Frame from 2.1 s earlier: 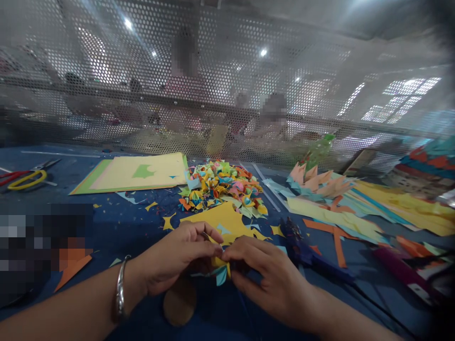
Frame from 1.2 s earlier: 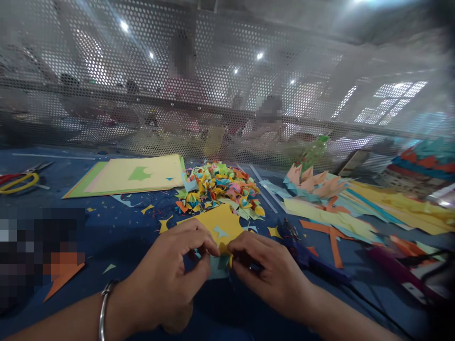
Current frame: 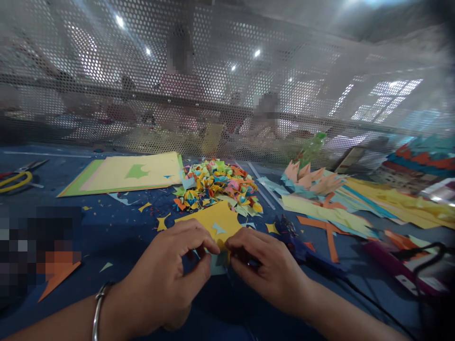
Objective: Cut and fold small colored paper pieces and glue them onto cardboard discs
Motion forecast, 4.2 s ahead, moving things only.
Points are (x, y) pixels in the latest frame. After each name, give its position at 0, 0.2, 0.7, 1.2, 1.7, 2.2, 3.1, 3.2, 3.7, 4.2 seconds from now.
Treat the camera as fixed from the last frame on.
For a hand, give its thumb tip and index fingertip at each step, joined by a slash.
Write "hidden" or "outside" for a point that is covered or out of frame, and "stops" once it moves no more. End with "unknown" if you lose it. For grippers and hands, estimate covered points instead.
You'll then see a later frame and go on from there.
small folded yellow paper piece: (223, 248) (222, 249) (222, 249) (221, 251) (220, 255) (222, 260) (225, 258) (225, 261) (223, 260) (220, 256)
left hand: (208, 255)/(219, 261) (210, 256)/(218, 261) (217, 262)/(217, 262) (215, 257)/(215, 263) (212, 260)/(216, 267) (212, 267)/(216, 272) (214, 264)/(222, 273) (216, 265)/(222, 275) (211, 263)/(218, 273) (208, 260)/(214, 270)
right hand: (234, 258)/(226, 256) (234, 258)/(228, 256) (232, 258)/(227, 257) (232, 260)/(227, 260) (228, 262)/(225, 264) (228, 268)/(222, 269) (234, 263)/(228, 268) (233, 264)/(228, 271) (231, 264)/(225, 271) (227, 261)/(224, 267)

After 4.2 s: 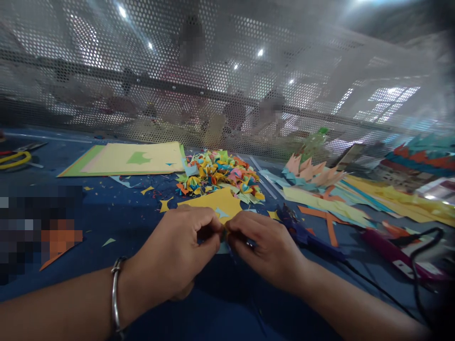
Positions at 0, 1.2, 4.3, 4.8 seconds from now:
small folded yellow paper piece: (225, 231) (226, 236) (235, 253) (234, 254)
left hand: (212, 235)/(218, 244) (217, 232)/(221, 237) (234, 259)/(229, 251) (226, 257)/(227, 252)
right hand: (231, 236)/(229, 242) (317, 244)/(308, 228) unknown

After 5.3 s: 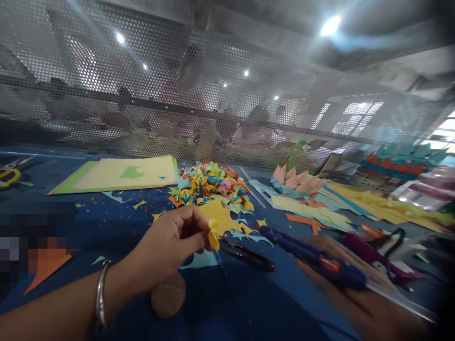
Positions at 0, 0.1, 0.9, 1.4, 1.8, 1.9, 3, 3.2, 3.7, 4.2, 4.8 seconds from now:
small folded yellow paper piece: (213, 235) (205, 224) (190, 203) (193, 204) (197, 212) (199, 215) (211, 227) (211, 227) (210, 230) (210, 230) (212, 227)
dark blue glue gun: (316, 260) (306, 241) (299, 247) stops
left hand: (210, 240)/(206, 235) (204, 228)/(200, 224) (189, 207)/(185, 205) (190, 211)/(188, 207) (195, 218)/(191, 212) (198, 222)/(193, 216) (207, 231)/(202, 230) (206, 232)/(202, 229) (204, 234)/(202, 232) (206, 233)/(201, 231) (205, 233)/(205, 233)
right hand: (306, 263)/(295, 247) (303, 252)/(293, 236) (213, 231)/(209, 236) (197, 241)/(194, 242) (217, 234)/(213, 238) (222, 230)/(221, 235) (225, 234)/(216, 231) (224, 234)/(215, 234) (224, 239)/(215, 242) (222, 239)/(215, 227) (221, 232)/(219, 225)

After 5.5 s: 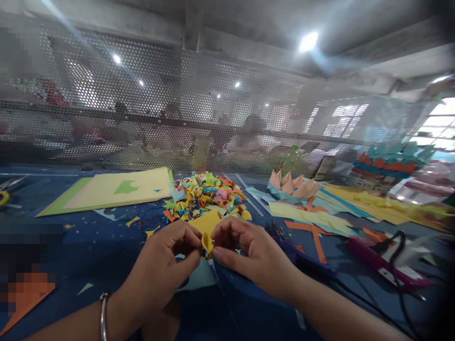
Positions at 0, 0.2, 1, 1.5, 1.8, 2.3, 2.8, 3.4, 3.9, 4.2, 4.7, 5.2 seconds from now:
small folded yellow paper piece: (207, 243) (207, 245) (206, 244) (208, 246) (208, 247) (207, 249) (207, 249) (209, 253) (211, 255) (211, 255) (213, 250) (212, 239)
left hand: (197, 253)/(199, 253) (196, 254)/(199, 254) (202, 249)/(196, 247) (206, 252)/(202, 254) (204, 256)/(201, 253) (201, 254)/(200, 253) (211, 250)/(201, 256) (208, 250)/(206, 258) (214, 260)/(207, 266) (213, 261)/(207, 266) (214, 259)/(208, 259) (207, 245)/(201, 244)
right hand: (214, 252)/(214, 244) (214, 254)/(213, 245) (219, 242)/(218, 239) (216, 247)/(214, 244) (217, 248)/(217, 248) (216, 247)/(215, 246) (215, 253)/(215, 250) (215, 253)/(215, 250) (216, 258)/(214, 252) (215, 256)/(213, 252) (218, 250)/(219, 245) (222, 239)/(222, 238)

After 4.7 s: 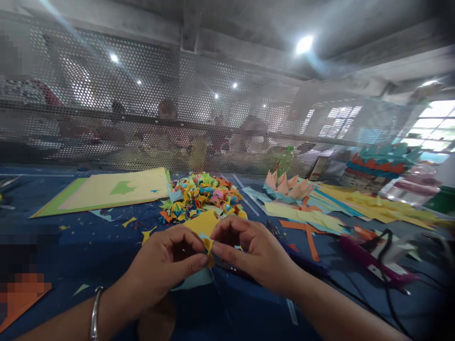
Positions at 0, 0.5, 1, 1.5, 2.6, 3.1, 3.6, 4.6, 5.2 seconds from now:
small folded yellow paper piece: (208, 249) (207, 238) (207, 240) hidden hidden hidden hidden hidden hidden
yellow paper sheet with cutouts: (201, 225) (201, 225) (201, 225) (201, 225) (197, 229) (180, 194) (182, 212) (169, 208) (169, 208)
light blue paper scrap with cutouts: (197, 278) (197, 278) (197, 278) (197, 278) (197, 278) (197, 278) (197, 278) (197, 271) (199, 252)
left hand: (209, 258)/(204, 258) (202, 244)/(197, 244) (204, 247)/(193, 248) (187, 229)/(184, 233) (176, 235)/(172, 236) (179, 216)/(179, 212) (188, 220)/(186, 215) (193, 266)/(191, 254) (193, 254)/(195, 250)
right hand: (213, 249)/(214, 245) (217, 239)/(217, 238) (214, 247)/(218, 252) (229, 189)/(231, 194) (226, 249)/(226, 253) (222, 248)/(222, 252) (208, 268)/(206, 260) (215, 266)/(207, 263) (208, 254)/(204, 246)

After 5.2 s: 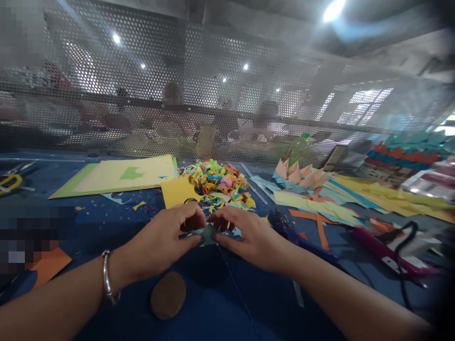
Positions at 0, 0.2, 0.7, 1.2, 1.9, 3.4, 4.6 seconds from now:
light blue paper scrap with cutouts: (208, 235) (207, 226) (211, 222) (214, 225) (212, 232) (203, 231) (211, 222)
small cardboard disc: hidden hidden (177, 223) (210, 224) (209, 232) (203, 229) (210, 220)
dark thread snips: (251, 256) (251, 256) (251, 256) (251, 256) (251, 256) (235, 240) (239, 230)
left hand: (201, 236)/(203, 233) (192, 219)/(196, 215) (183, 232)/(182, 226) (210, 225)/(203, 221) (213, 231)/(202, 224) (208, 228)/(209, 226) (212, 220)/(198, 219)
right hand: (216, 237)/(212, 229) (220, 228)/(222, 228) (223, 225)/(226, 222) (220, 232)/(223, 226) (218, 238)/(216, 231) (249, 251)/(249, 252) (226, 214)/(228, 222)

